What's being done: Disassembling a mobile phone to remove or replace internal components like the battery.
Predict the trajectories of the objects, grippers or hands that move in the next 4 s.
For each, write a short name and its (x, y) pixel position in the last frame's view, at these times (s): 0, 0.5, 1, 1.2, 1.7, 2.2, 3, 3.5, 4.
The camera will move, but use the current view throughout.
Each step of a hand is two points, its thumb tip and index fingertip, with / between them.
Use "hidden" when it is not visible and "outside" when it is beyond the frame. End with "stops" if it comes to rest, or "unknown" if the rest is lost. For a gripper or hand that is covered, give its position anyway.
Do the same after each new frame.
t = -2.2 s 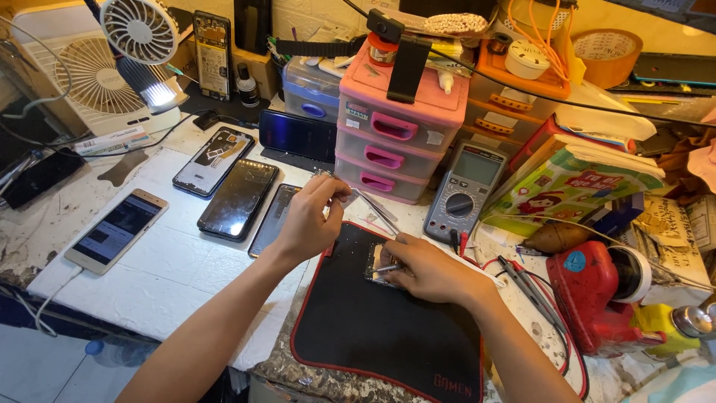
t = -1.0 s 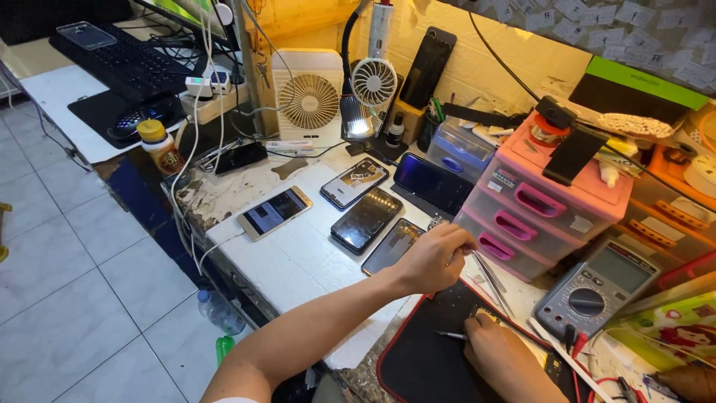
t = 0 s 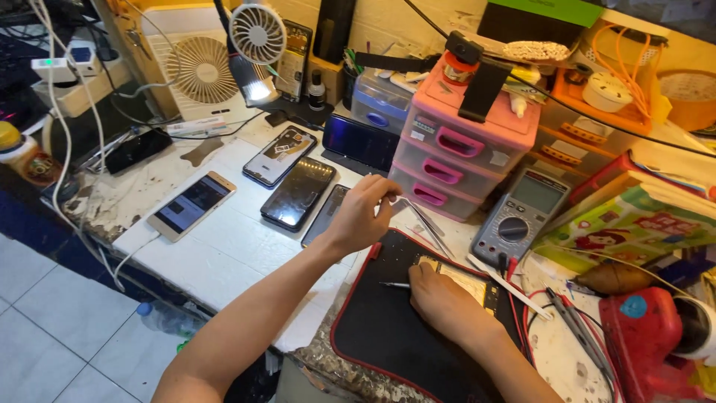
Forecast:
thin silver screwdriver: (399, 285) (421, 271) (424, 263) (405, 261) (388, 255) (418, 240) (466, 242) (468, 252) (473, 251)
left hand: (386, 198)/(398, 199) (382, 196)/(399, 194) (381, 194)/(399, 192) (378, 191)/(396, 192) (378, 191)/(396, 191) (401, 211)/(410, 214) (443, 260)/(436, 267) (415, 243)/(426, 229) (419, 285)/(443, 241)
right hand: (416, 294)/(420, 293) (419, 281)/(427, 283) (419, 272)/(423, 276) (400, 268)/(403, 271) (391, 262)/(395, 266) (418, 246)/(421, 246) (451, 248)/(460, 234) (461, 257)/(472, 242) (462, 254)/(476, 243)

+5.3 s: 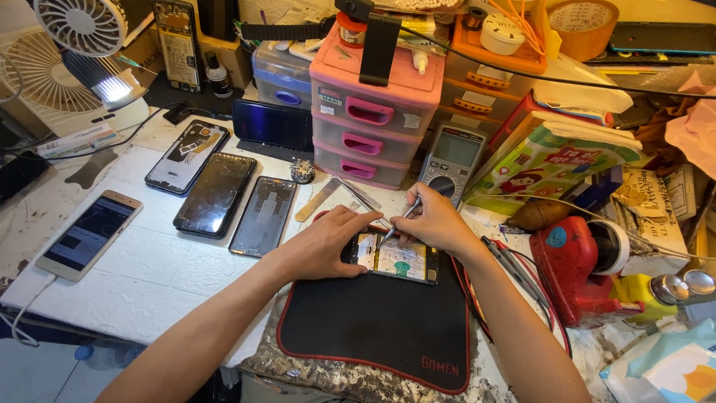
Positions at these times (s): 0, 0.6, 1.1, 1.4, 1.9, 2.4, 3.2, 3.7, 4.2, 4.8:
small black phone motherboard cover with pale sticker: (365, 251) (362, 254) (364, 254) (364, 252) (359, 256) (359, 256) (354, 254) (357, 254) (355, 251) (346, 240)
left hand: (362, 272)/(378, 215) (363, 272)/(372, 242) (365, 273)/(369, 246) (366, 274)/(363, 237) (363, 276)/(357, 232) (364, 277)/(358, 233) (367, 279)/(371, 230) (363, 275)/(371, 220) (361, 273)/(373, 197) (355, 264)/(371, 187)
right hand: (394, 224)/(407, 210) (395, 224)/(409, 209) (400, 213)/(413, 200) (386, 219)/(404, 208) (361, 239)/(366, 230) (360, 237)/(364, 222) (352, 239)/(356, 217) (355, 233)/(358, 209) (355, 237)/(352, 230) (362, 227)/(354, 219)

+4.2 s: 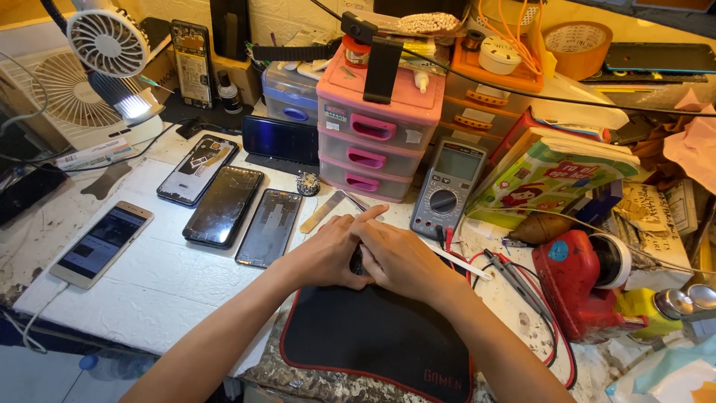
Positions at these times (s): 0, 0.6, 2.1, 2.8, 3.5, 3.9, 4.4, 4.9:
thin silver screwdriver: hidden hidden (389, 224) (391, 230) (391, 232) (382, 231) (360, 244) (306, 238)
small black phone motherboard cover with pale sticker: (358, 261) (350, 250) (326, 241) (294, 231) (274, 228) (270, 228) (264, 228) hidden
left hand: (364, 283)/(376, 209) (358, 274)/(374, 199) (324, 263)/(347, 200) (297, 253)/(323, 195) (269, 243)/(291, 196) (306, 210)/(319, 189) (348, 232)/(352, 227) (328, 210)/(334, 212)
right hand: (358, 247)/(356, 240) (365, 237)/(357, 230) (399, 222)/(387, 207) (397, 225)/(383, 207) (395, 228)/(379, 216) (384, 230)/(369, 226) (360, 285)/(340, 218) (395, 294)/(386, 249)

